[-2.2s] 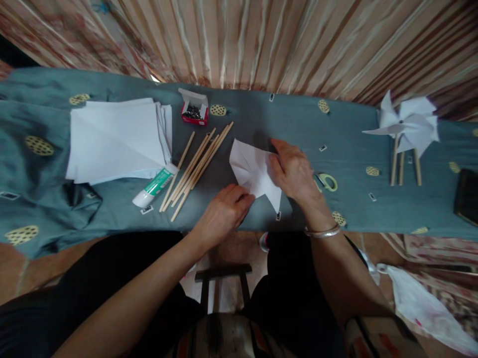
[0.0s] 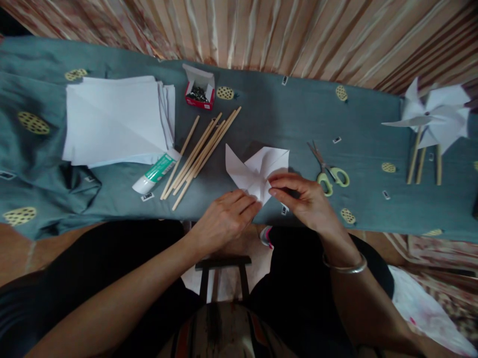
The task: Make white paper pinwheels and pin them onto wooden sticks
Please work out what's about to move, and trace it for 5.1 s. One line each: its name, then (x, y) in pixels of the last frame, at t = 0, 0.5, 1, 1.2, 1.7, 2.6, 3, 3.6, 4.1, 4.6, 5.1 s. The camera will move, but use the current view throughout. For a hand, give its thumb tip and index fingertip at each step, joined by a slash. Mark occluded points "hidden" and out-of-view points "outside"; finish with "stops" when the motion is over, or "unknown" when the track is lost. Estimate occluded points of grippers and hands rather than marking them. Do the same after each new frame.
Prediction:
white paper pinwheel: (259, 177) (258, 177) (258, 177) (257, 177) (257, 177) (257, 177) (256, 177) (255, 177) (257, 179) (259, 178) (262, 189)
left hand: (254, 214)/(261, 208) (255, 215)/(262, 206) (254, 215)/(263, 207) (255, 215)/(262, 207) (256, 216)/(261, 209) (256, 216)/(261, 209) (257, 215)/(260, 210) (257, 216)/(259, 211) (255, 214)/(258, 209) (252, 215)/(259, 206) (236, 191)/(244, 185)
right hand: (271, 191)/(268, 190) (267, 188)/(264, 191) (265, 187)/(263, 190) (264, 188)/(263, 190) (262, 187)/(263, 189) (262, 186)/(263, 189) (261, 186)/(261, 184) (264, 192)/(250, 181) (270, 187)/(253, 182) (270, 153)/(259, 139) (291, 186)/(288, 171)

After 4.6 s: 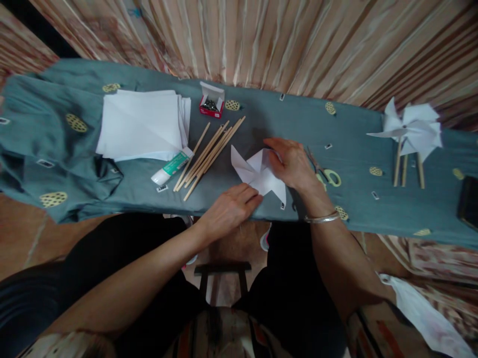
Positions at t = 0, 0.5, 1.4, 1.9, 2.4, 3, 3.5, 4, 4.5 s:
white paper pinwheel: (260, 175) (263, 185) stops
left hand: (254, 207)/(260, 200) (240, 184)/(247, 180) (256, 215)/(259, 211) stops
right hand: (270, 154)/(261, 143) (289, 182)/(286, 171) (289, 212)/(274, 205) (276, 202)/(271, 198) (270, 196)/(268, 192) (268, 197)/(267, 198) (268, 199)/(261, 198) (278, 197)/(263, 187) (272, 199)/(260, 192)

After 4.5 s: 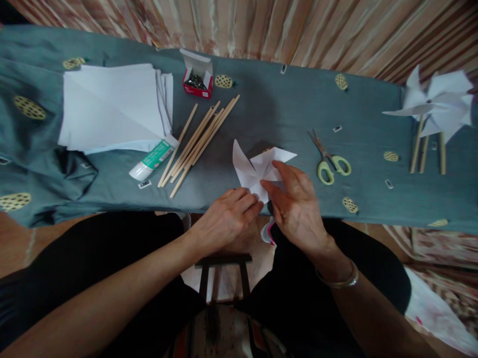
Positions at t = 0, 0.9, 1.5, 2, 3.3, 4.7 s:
left hand: (256, 213)/(261, 207) (250, 205)/(258, 196) (227, 181)/(231, 174) (233, 183)/(240, 179) (233, 190)/(242, 182) (239, 172)/(249, 168)

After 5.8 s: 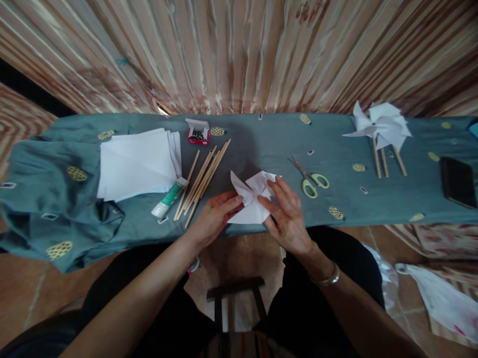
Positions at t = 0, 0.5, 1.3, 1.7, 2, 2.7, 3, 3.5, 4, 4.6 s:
white paper pinwheel: (255, 197) (247, 201) (243, 188) (241, 184) (244, 185) (246, 186) (246, 185) (246, 184) (245, 184) (221, 176)
left hand: (248, 199)/(250, 196) (252, 204)/(249, 200) (245, 193)/(240, 187) (244, 188)/(240, 179) (246, 191)/(242, 181) (248, 189)/(243, 181) (248, 188)/(243, 177) (248, 188)/(242, 177) (247, 188)/(241, 174) (224, 179)/(219, 168)
right hand: (268, 212)/(255, 197) (261, 218)/(246, 200) (254, 208)/(253, 200) (255, 199)/(254, 199) (257, 194)/(257, 196) (254, 194)/(254, 196) (253, 195)/(253, 197) (254, 194)/(254, 195) (253, 194)/(254, 195) (261, 201)/(257, 190)

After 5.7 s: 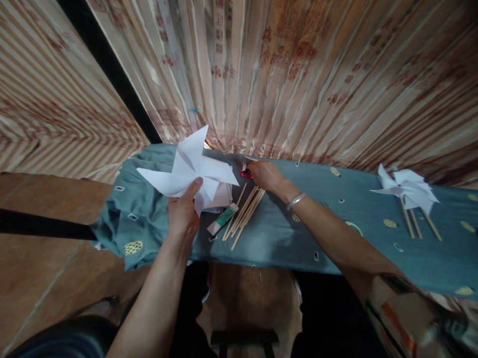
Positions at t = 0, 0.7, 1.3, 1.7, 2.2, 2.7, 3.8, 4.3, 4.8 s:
white paper pinwheel: (197, 177) (200, 176) (244, 193) (286, 207) (306, 210) (310, 213) (307, 214) (306, 213) (302, 213)
small metal thumbtack: hidden hidden (280, 214) (318, 227) (319, 221) (314, 219) (313, 219) (310, 219) (306, 220)
left hand: (203, 179)/(193, 169) (206, 180)/(195, 171) (246, 197)/(239, 192) (289, 210)/(280, 204) (309, 215)/(303, 211) (309, 218)/(306, 218) (308, 219)/(306, 218) (310, 224)/(310, 220) (305, 221)/(301, 218)
right hand: (252, 172)/(249, 176) (250, 171)/(247, 174) (283, 209)/(284, 205) (320, 227)/(321, 220) (322, 225)/(321, 221) (318, 222)/(321, 220) (316, 221)/(321, 219) (313, 221)/(317, 218) (309, 221)/(315, 215)

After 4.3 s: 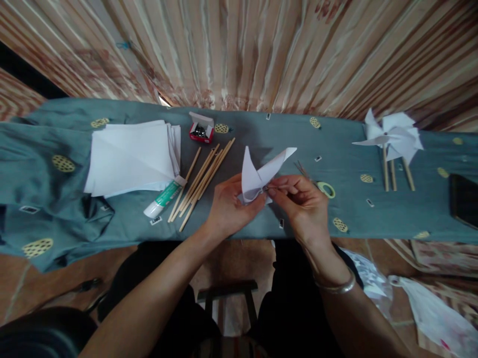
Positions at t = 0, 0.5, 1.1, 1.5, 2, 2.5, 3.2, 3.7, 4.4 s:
small metal thumbtack: (265, 189) (262, 190) (262, 194) (261, 195) (261, 194) (258, 191) stops
left hand: (266, 195)/(267, 190) (259, 192)/(256, 189) (259, 196)/(256, 189) (259, 198)/(256, 191) (258, 195)/(256, 187) (255, 194)/(252, 188) (253, 190)/(250, 184) (252, 192)/(248, 185) (252, 191)/(247, 189)
right hand: (269, 190)/(274, 186) (265, 191)/(272, 183) (264, 197)/(266, 178) (262, 199)/(264, 193) (262, 197)/(263, 190) (258, 195)/(262, 192) (257, 192)/(261, 191) (255, 193)/(259, 193) (256, 191)/(256, 186)

